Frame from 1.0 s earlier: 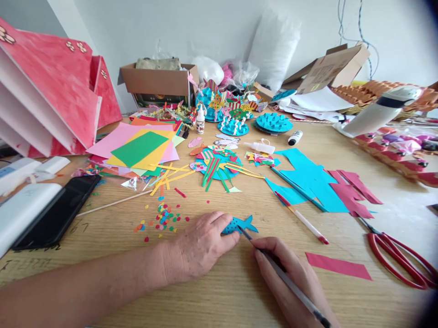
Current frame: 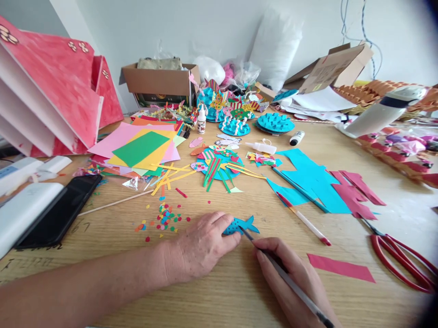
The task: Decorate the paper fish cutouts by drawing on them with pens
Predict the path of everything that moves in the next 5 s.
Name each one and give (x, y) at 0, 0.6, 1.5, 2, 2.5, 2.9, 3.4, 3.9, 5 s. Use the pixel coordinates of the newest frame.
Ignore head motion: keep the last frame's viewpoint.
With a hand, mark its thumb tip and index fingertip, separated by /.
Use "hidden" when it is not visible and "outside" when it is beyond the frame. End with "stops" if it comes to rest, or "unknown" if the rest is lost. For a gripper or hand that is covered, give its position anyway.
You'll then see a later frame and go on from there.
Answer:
black pen with clear barrel: (286, 278) (286, 278) (287, 277) (293, 284) (296, 287) (293, 287) (292, 286) (289, 285) (289, 284)
right hand: (258, 253)/(252, 252) (259, 252)/(253, 251) (260, 253)/(253, 252) (267, 256)/(260, 257) (265, 256)/(259, 258) stops

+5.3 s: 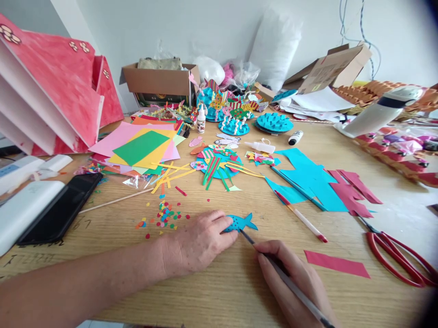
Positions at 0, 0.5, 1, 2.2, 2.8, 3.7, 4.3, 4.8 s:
right hand: (261, 252)/(254, 255) (261, 252)/(254, 255) (262, 253)/(254, 254) (262, 252)/(256, 254) (262, 246)/(260, 245) (258, 251)/(252, 252) stops

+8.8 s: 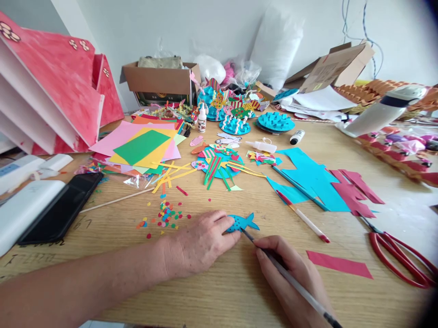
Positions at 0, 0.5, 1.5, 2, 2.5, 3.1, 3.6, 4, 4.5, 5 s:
black pen with clear barrel: (289, 278) (289, 278) (343, 269) (342, 233) (332, 228) (322, 222) stops
red pen with white barrel: (303, 217) (303, 217) (303, 217) (303, 217) (303, 217) (299, 213) (359, 286) (311, 277) (295, 270) (290, 264)
right hand: (259, 249)/(255, 251) (260, 250)/(255, 252) (323, 256)/(306, 239) (336, 219)/(312, 211) (309, 212)/(300, 214) (302, 212)/(301, 217) (325, 236)/(313, 229) (283, 251)/(290, 238) (268, 244)/(266, 245) (263, 245)/(260, 245)

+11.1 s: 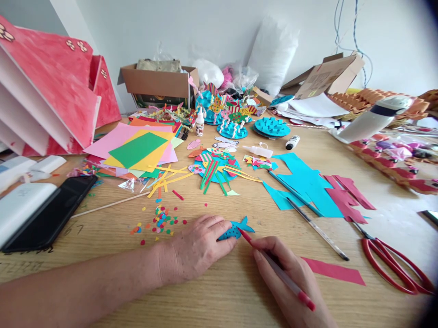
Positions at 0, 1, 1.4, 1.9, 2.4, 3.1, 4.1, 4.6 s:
red pen with white barrel: (276, 269) (276, 269) (277, 269) (275, 268) (276, 268) (276, 267) (282, 275) (282, 275)
right hand: (255, 252)/(249, 251) (255, 251)/(249, 252) (254, 250)/(249, 250) (254, 252)/(249, 252) (255, 250)/(250, 252) (255, 251)/(249, 251) (261, 255)/(255, 258) (261, 256)/(255, 258)

